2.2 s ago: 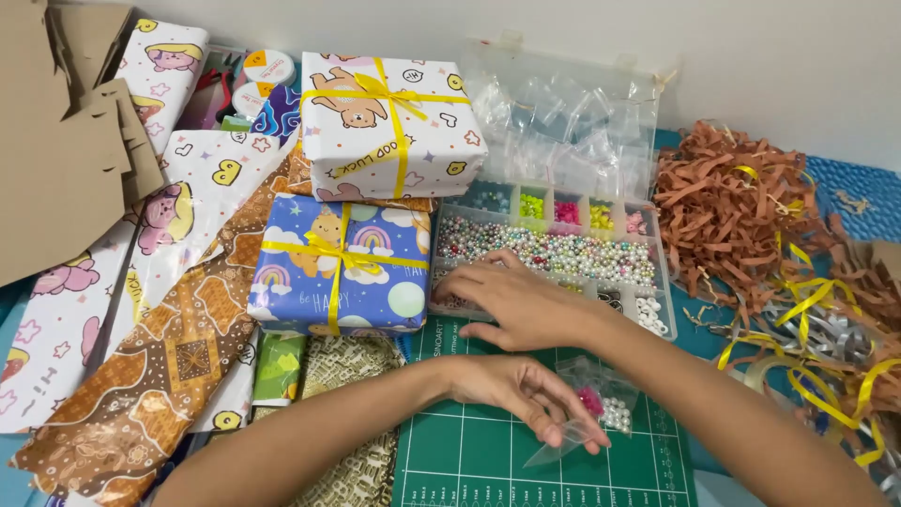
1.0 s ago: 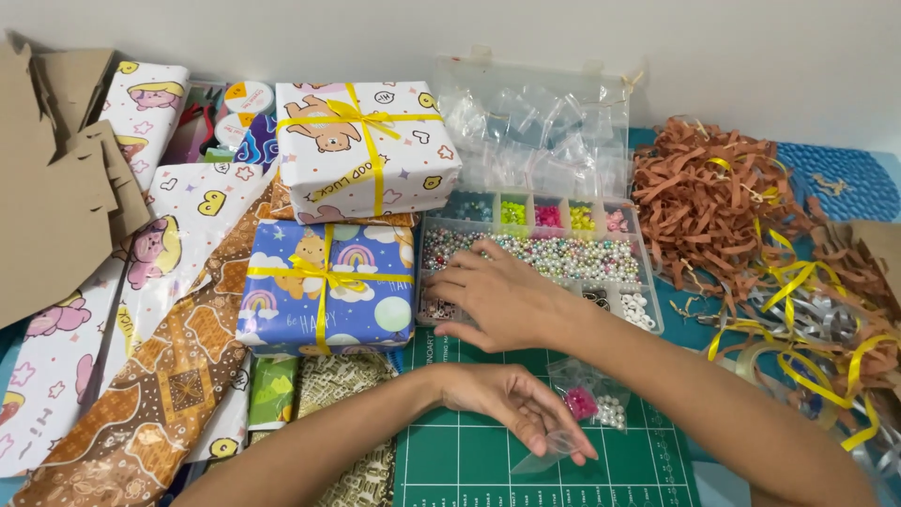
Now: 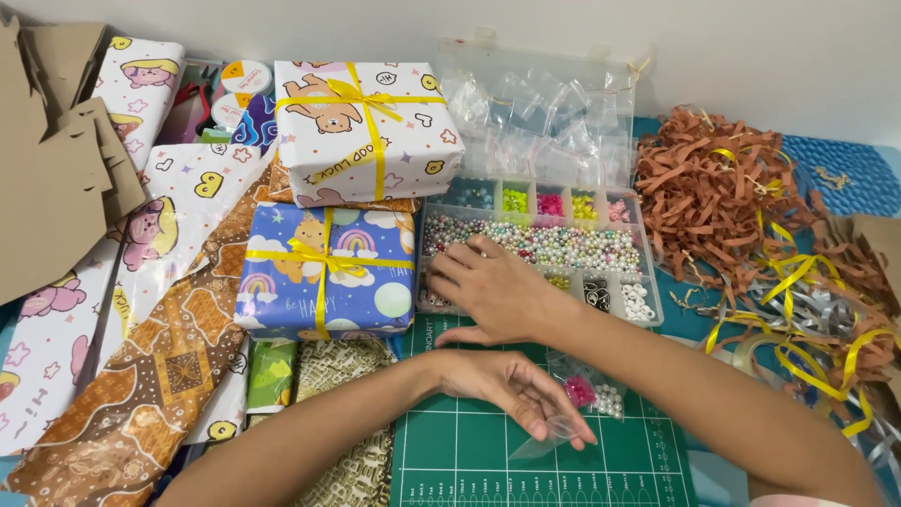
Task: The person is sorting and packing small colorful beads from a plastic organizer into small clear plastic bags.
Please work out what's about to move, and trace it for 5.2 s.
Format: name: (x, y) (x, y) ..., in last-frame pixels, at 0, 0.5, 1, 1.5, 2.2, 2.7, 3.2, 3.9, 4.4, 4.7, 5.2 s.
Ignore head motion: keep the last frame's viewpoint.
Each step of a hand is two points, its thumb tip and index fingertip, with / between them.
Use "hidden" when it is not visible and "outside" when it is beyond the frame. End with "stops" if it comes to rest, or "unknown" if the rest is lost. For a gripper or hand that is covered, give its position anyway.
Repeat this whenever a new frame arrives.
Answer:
right hand: (436, 345)/(442, 279) (440, 339)/(446, 285) (445, 335)/(433, 289) (435, 320)/(437, 284) (452, 322)/(441, 292) (448, 319)/(438, 296) (443, 321)/(437, 294) (430, 308)/(446, 305) (456, 318)/(437, 307) (454, 306)/(434, 294) (438, 317)/(434, 309)

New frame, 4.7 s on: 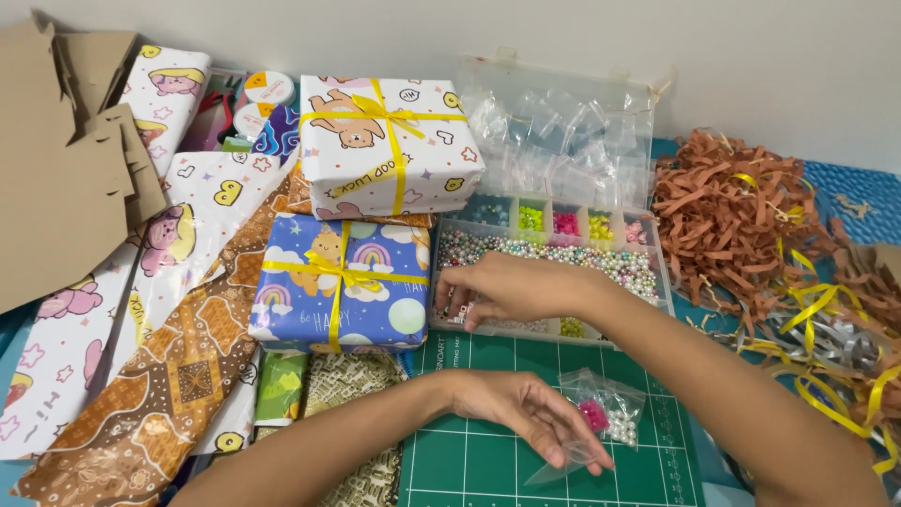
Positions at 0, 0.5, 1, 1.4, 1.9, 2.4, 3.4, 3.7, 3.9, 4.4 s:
small clear plastic bag: (562, 462) (562, 463) (562, 461) (566, 457) (569, 456) (576, 438) (580, 406) (578, 409) (581, 413) (582, 433)
small white cube bead: hidden hidden (460, 313) (459, 315) (454, 302) (499, 324) (597, 373) (564, 423) (569, 429) (568, 444)
left hand: (552, 458)/(600, 454) (553, 462)/(602, 457) (555, 457)/(602, 453) (559, 451)/(605, 447) (560, 451)/(607, 444) (571, 444)/(607, 421) (585, 399)/(605, 389) (578, 398)/(606, 396) (581, 407)/(612, 401) (580, 422)/(618, 419)
right hand: (466, 324)/(446, 311) (450, 335)/(445, 326) (467, 342)/(453, 325) (461, 332)/(450, 324) (455, 308)/(448, 311) (449, 301)/(443, 295) (593, 374)/(590, 360) (600, 391)/(597, 374) (601, 376)/(594, 362) (451, 313)/(438, 299)

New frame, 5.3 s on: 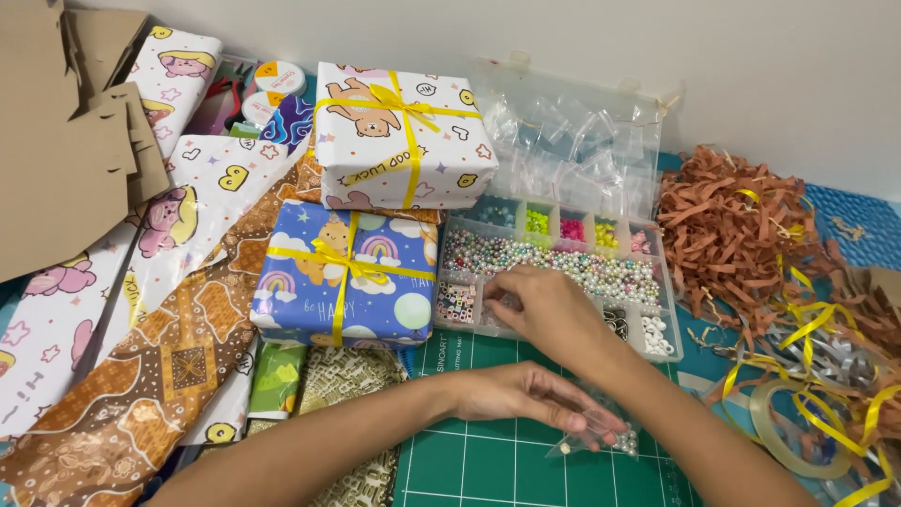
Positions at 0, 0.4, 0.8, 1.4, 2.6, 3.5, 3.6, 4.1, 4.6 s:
small clear plastic bag: (577, 437) (578, 437) (578, 439) (578, 438) (576, 439) (577, 439) (578, 439) (575, 418) (589, 418)
small white cube bead: (565, 448) (565, 448) (564, 449) (564, 450) (563, 451) (563, 450) (564, 449) (561, 428) (573, 428)
pinch of patterned cube beads: hidden hidden hidden hidden hidden (464, 309) (476, 311) (541, 324) (613, 339)
left hand: (576, 427)/(617, 425) (576, 430)/(618, 426) (576, 430)/(619, 426) (576, 431)/(619, 428) (576, 430)/(620, 428) (575, 431)/(620, 426) (577, 429)/(619, 422) (584, 401)/(616, 401) (593, 394)/(619, 389)
right hand: (489, 308)/(487, 297) (486, 313)/(486, 314) (486, 317)/(490, 319) (494, 312)/(485, 311) (480, 355)/(456, 313) (464, 317)/(459, 317) (459, 309)/(454, 304) (469, 297)/(463, 283) (615, 339)/(607, 326)

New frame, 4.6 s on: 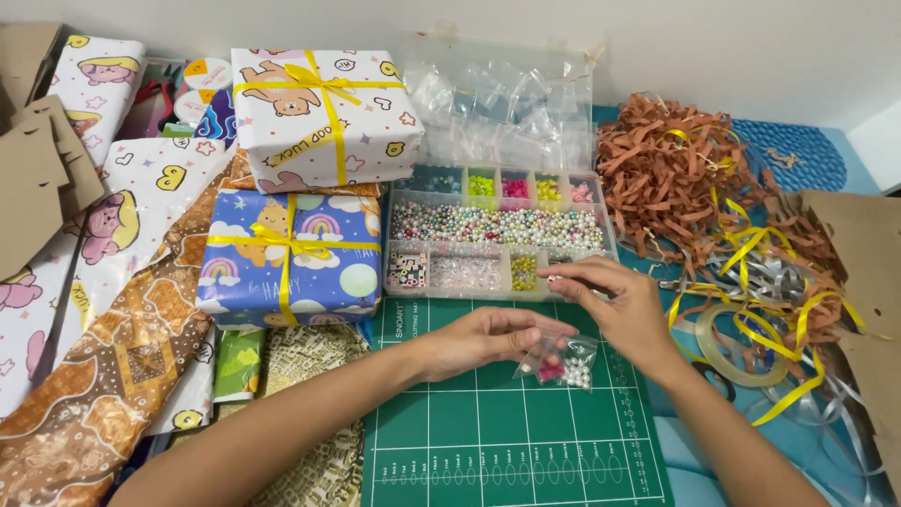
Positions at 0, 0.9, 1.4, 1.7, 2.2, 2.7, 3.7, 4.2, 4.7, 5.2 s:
pinch of patterned cube beads: (553, 280) (552, 305) (552, 319) (549, 325) (549, 330) (522, 369) stops
left hand: (538, 333)/(566, 327) (531, 334)/(560, 334) (530, 338)/(558, 338) (531, 339)/(558, 341) (532, 343)/(562, 337) (533, 343)/(562, 343) (532, 345)/(560, 340) (530, 345)/(556, 341) (531, 344)/(559, 339) (537, 353)/(573, 352)
right hand: (555, 280)/(547, 269) (562, 319)/(545, 305) (554, 324)/(539, 309) (555, 327)/(539, 313) (554, 330)/(539, 317) (558, 330)/(540, 317) (555, 328)/(530, 317) (554, 333)/(528, 323) (559, 327)/(521, 316) (554, 306)/(519, 308)

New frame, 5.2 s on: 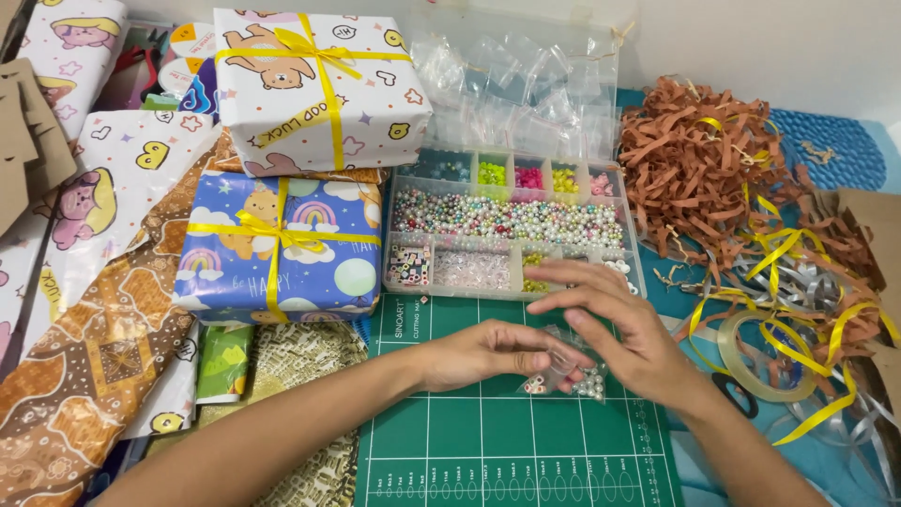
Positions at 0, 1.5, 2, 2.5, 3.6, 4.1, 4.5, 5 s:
small clear plastic bag: (550, 366) (547, 360) (565, 328) (563, 335) (535, 349) (546, 353) stops
pinch of patterned cube beads: (536, 384) (534, 374) (556, 340) (548, 345) (527, 359) (532, 364) hidden hidden
left hand: (549, 364)/(587, 362) (542, 347)/(574, 344) (550, 368)/(579, 330) (535, 335)/(576, 331) (537, 337)/(563, 339) (547, 350)/(580, 340) (543, 345)/(579, 340) (546, 343)/(579, 329)
right hand: (572, 315)/(531, 315) (577, 340)/(570, 323) (581, 318)/(584, 314) (586, 326)/(578, 328) (551, 348)/(529, 333) (580, 313)/(573, 304) (425, 292)/(403, 252) (444, 301)/(422, 277)

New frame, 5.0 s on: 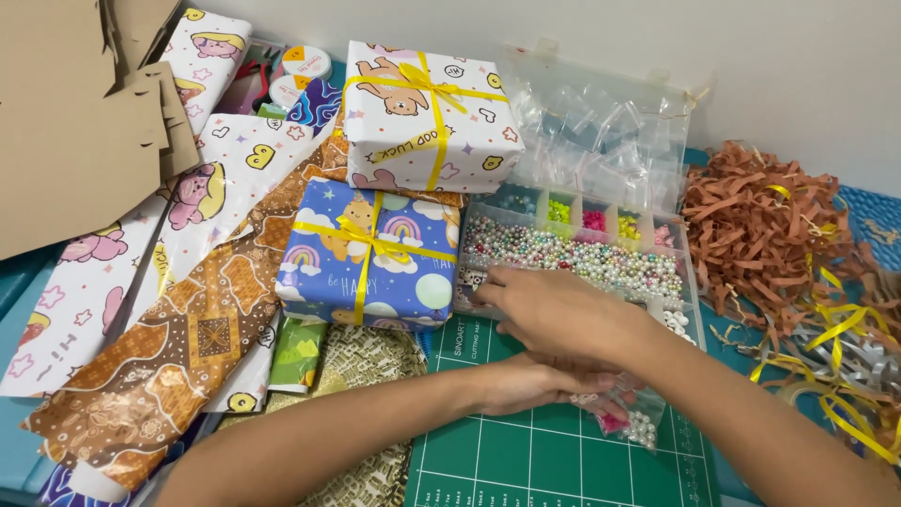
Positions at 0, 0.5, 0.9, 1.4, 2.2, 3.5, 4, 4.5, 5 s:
pinch of white cube beads: hidden hidden hidden hidden (487, 301) (487, 297) (524, 282) (638, 367) (631, 368)
right hand: (507, 327)/(487, 301) (479, 316)/(492, 312) (473, 302)/(485, 304) (489, 304)/(479, 297) (485, 312)/(477, 304) (486, 308)/(480, 303) (526, 287)/(513, 275) (644, 371)/(634, 356) (639, 372)/(622, 358)

